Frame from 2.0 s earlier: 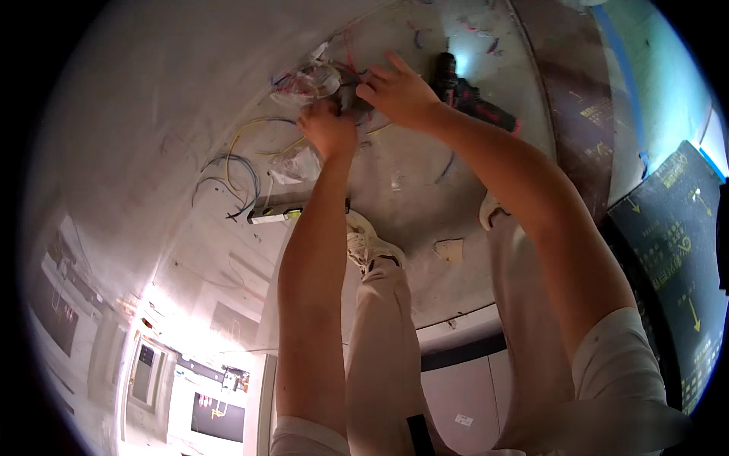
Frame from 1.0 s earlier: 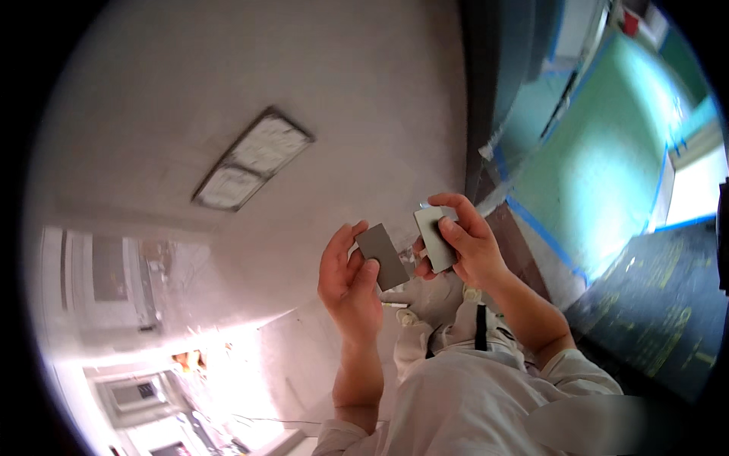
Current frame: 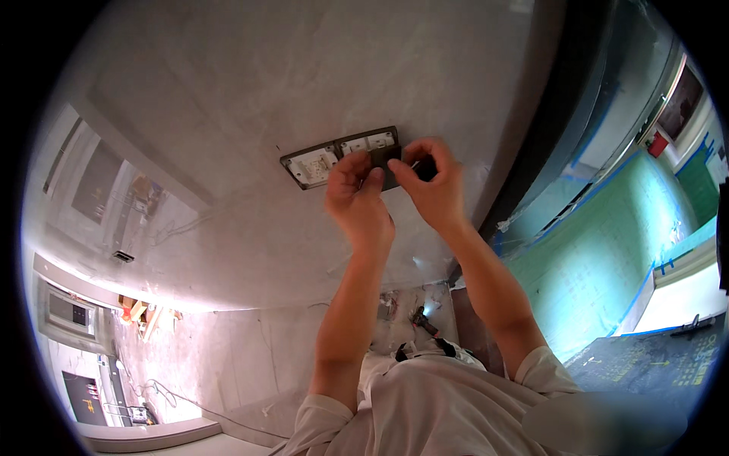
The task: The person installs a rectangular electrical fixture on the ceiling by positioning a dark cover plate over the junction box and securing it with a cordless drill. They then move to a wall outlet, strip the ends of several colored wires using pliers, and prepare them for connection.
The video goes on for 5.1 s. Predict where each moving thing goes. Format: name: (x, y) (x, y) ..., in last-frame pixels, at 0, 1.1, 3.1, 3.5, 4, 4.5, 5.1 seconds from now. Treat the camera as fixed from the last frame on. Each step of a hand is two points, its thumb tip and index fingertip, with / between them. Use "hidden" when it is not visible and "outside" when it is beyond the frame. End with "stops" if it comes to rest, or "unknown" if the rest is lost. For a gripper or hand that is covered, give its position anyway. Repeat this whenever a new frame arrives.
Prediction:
narrow dark gray switch cover: (386, 166) (384, 149) stops
narrow dark gray switch cover: (425, 168) (423, 157) (341, 191) (354, 190) (345, 197) (354, 160) (357, 157)
left hand: (377, 171)/(363, 155) (372, 152)/(356, 160) (350, 196)/(333, 177) (347, 201)/(340, 184) (343, 199)/(344, 189) (352, 169)/(345, 167) (358, 159)/(345, 171)
right hand: (398, 162)/(405, 158) (398, 150)/(410, 153) (373, 193)/(369, 182) (367, 203)/(370, 181) (362, 208)/(365, 189) (375, 164)/(380, 159) (379, 159)/(401, 160)

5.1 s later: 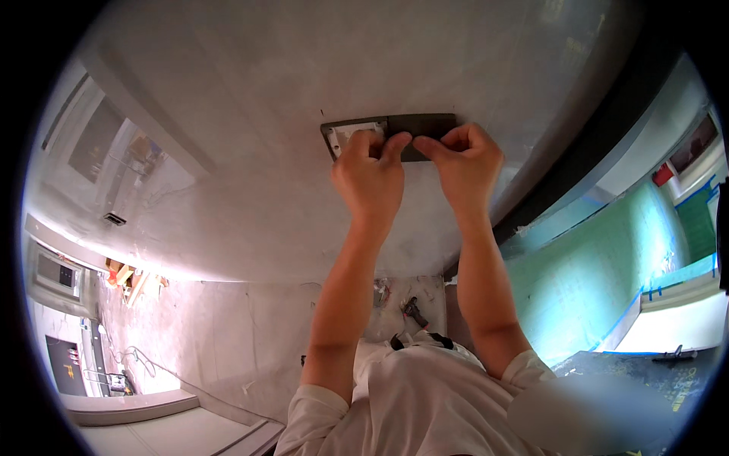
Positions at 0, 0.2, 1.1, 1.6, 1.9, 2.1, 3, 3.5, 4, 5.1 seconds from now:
left hand: (398, 139)/(383, 149) (403, 137)/(386, 148) (364, 325)/(360, 326) (405, 148)/(384, 162) (405, 154)/(386, 166) (389, 222)/(377, 230) (343, 360)/(339, 361) (347, 371)/(344, 372) (346, 383)/(342, 385) (386, 355)/(382, 351)
right hand: (422, 143)/(445, 148) (424, 142)/(446, 145) (412, 165)/(424, 135) (426, 136)/(445, 142) (427, 145)/(437, 138) (419, 185)/(423, 153) (400, 179)/(409, 133) (425, 180)/(444, 137) (435, 167)/(454, 126) (383, 304)/(383, 296)

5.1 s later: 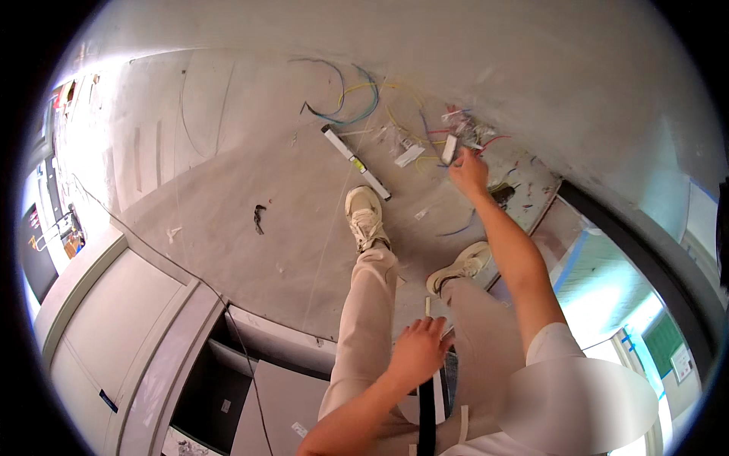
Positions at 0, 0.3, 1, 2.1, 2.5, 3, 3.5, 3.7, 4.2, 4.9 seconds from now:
left hand: (448, 340)/(441, 322) (451, 329)/(443, 313) (436, 323)/(429, 308) unknown
right hand: (455, 166)/(462, 150) (459, 202)/(463, 182) (447, 176)/(441, 176) unknown

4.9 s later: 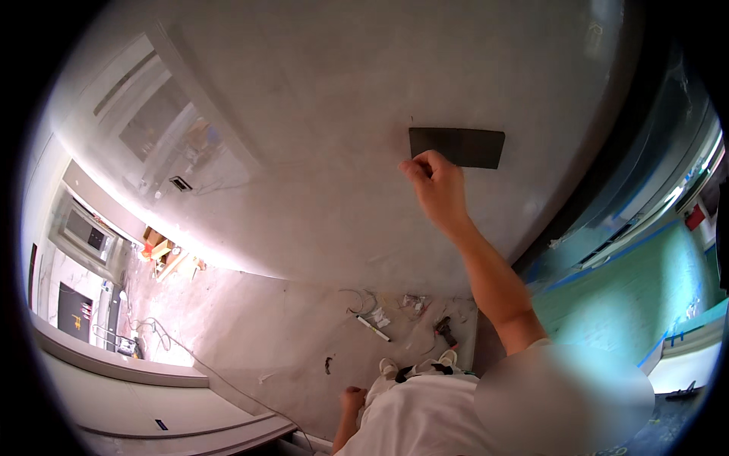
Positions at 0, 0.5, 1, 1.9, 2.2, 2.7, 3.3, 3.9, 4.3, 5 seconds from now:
left hand: (364, 391)/(361, 391) (350, 373)/(348, 373) (341, 375)/(340, 376) (339, 373)/(339, 375) (345, 377)/(344, 379) (334, 378)/(333, 380) (343, 384)/(342, 386) (338, 376)/(337, 378) (345, 378)/(344, 380) (350, 386)/(349, 388)
right hand: (409, 162)/(417, 169) (430, 149)/(441, 157) (432, 181)/(445, 161) (441, 198)/(458, 158) (446, 172)/(458, 161) (444, 144)/(446, 162) (431, 196)/(440, 169) (432, 186)/(449, 149) (430, 204)/(444, 165) (423, 207)/(436, 167)

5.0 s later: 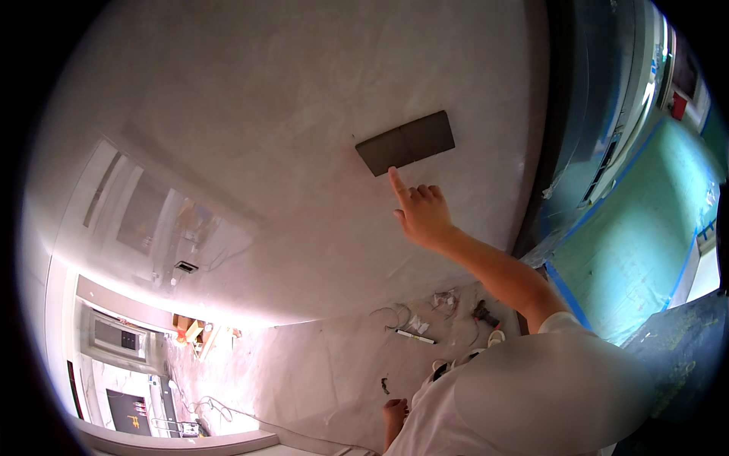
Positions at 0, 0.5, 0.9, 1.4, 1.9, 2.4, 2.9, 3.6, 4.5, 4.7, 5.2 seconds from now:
left hand: (406, 399)/(405, 401) (412, 401)/(410, 404) (412, 405)/(412, 407) (392, 403)/(392, 405) (382, 395)/(383, 397) (379, 389)/(380, 392) (384, 386)/(384, 388) (399, 388)/(397, 390) (393, 385)/(391, 387) (395, 386)/(394, 388) (397, 383)/(397, 386)
right hand: (403, 211)/(397, 170) (397, 208)/(392, 165) (403, 200)/(398, 158) (417, 199)/(420, 155) (405, 167)/(400, 134) (402, 186)/(401, 156) (427, 184)/(434, 155) (424, 181)/(427, 147) (439, 163)/(446, 132) stops

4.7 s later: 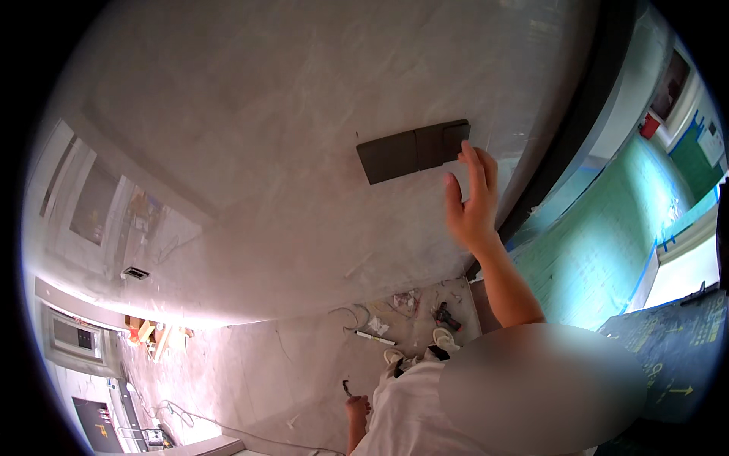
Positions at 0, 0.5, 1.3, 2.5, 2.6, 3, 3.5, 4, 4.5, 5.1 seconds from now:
square dark gray switch cover: (387, 157) (387, 157) (387, 157) (400, 157) (398, 159) (403, 159) (409, 182) (396, 327) (430, 360) (438, 380)
left hand: (367, 396)/(365, 398) (368, 393)/(368, 395) (369, 354)/(363, 349) (353, 366)/(347, 361) (353, 366)/(347, 361) (352, 368)/(347, 362) (355, 359)/(349, 351) (388, 335)/(379, 317) (428, 366)/(427, 364) (434, 382)/(435, 380)
right hand: (449, 175)/(465, 143) (447, 171)/(461, 141) (395, 171)/(396, 133) (407, 172)/(413, 129) (404, 172)/(413, 130) (410, 174)/(407, 134) (421, 183)/(416, 177) (403, 329)/(398, 314) (454, 328)/(458, 318) (445, 320)/(444, 308)

